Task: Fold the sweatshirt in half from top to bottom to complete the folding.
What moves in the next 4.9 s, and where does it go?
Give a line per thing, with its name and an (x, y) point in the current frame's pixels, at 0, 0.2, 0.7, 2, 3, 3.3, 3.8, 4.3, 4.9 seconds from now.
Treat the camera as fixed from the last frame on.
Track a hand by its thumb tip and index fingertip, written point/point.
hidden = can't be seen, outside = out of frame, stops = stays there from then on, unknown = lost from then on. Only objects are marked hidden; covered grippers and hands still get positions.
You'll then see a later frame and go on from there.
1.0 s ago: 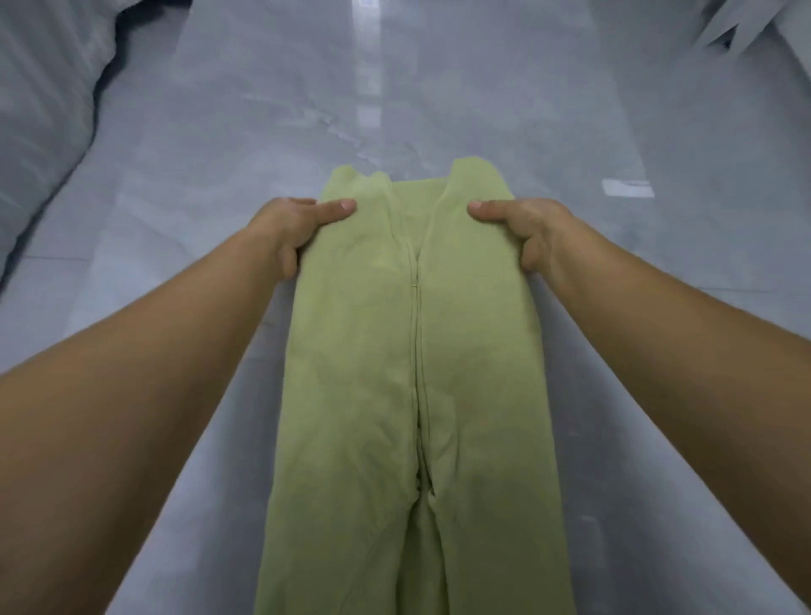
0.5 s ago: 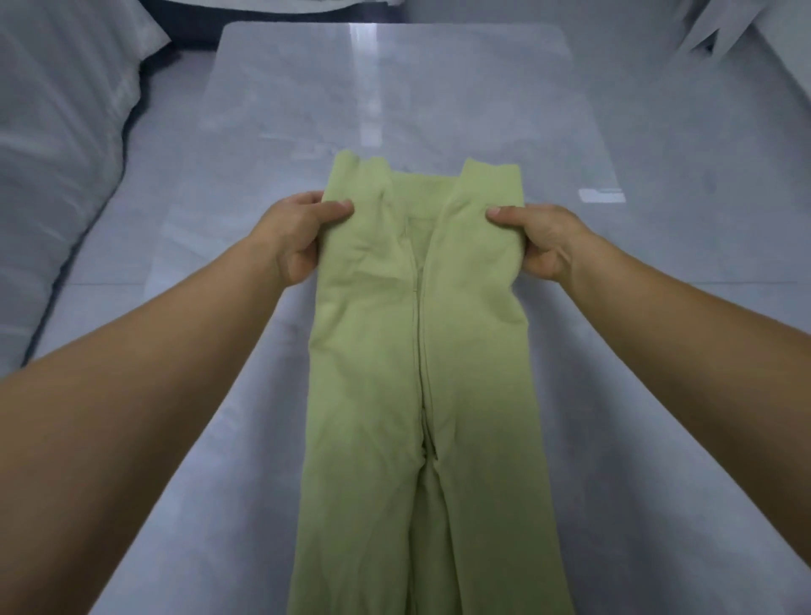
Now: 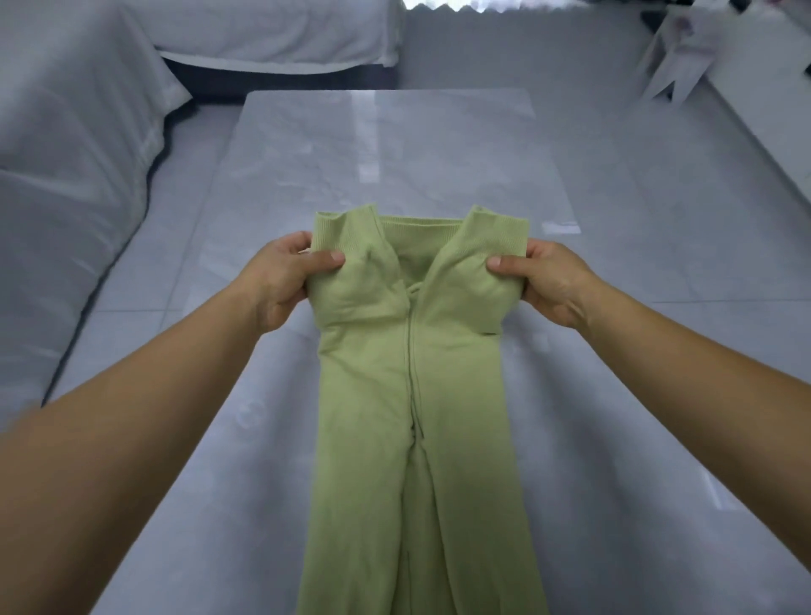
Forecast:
light green sweatshirt: (416, 406) (420, 444) (426, 525) (422, 531) (419, 533) (419, 529) (424, 534) (416, 540) (415, 529)
left hand: (342, 256)/(343, 243) (343, 317)/(347, 296) (348, 583)/(348, 548) outside (298, 413)/(303, 447) (324, 384)/(321, 409) (349, 422)/(322, 391) (414, 492)/(391, 430) (335, 578)/(301, 581)
right hand: (484, 264)/(478, 250) (496, 316)/(492, 292) (510, 558)/(501, 494) outside (524, 400)/(509, 427) (508, 382)/(506, 418) (497, 401)/(507, 383) (427, 462)/(448, 413) (504, 575)/(530, 593)

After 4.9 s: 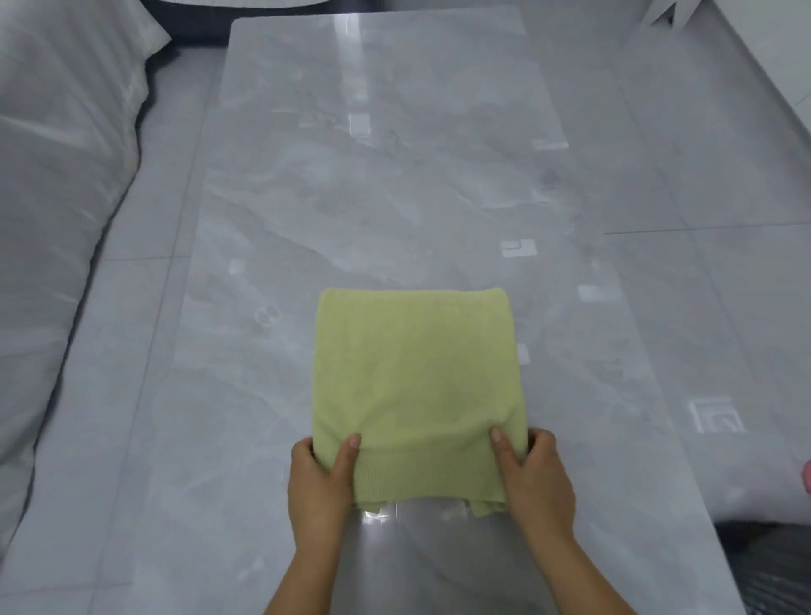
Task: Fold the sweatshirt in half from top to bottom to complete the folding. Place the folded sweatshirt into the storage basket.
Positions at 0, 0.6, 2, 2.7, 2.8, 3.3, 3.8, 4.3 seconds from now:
light green sweatshirt: (418, 396) (422, 401) (424, 436) (442, 515) (448, 533) hidden hidden hidden
left hand: (353, 432)/(324, 439) (358, 459)/(337, 465) (348, 423)/(371, 432) (356, 522)/(364, 497) (351, 541)/(361, 503) unknown
right hand: (494, 425)/(516, 440) (508, 451)/(514, 459) (492, 409)/(479, 417) (539, 466)/(520, 447) (557, 480)/(535, 459) unknown

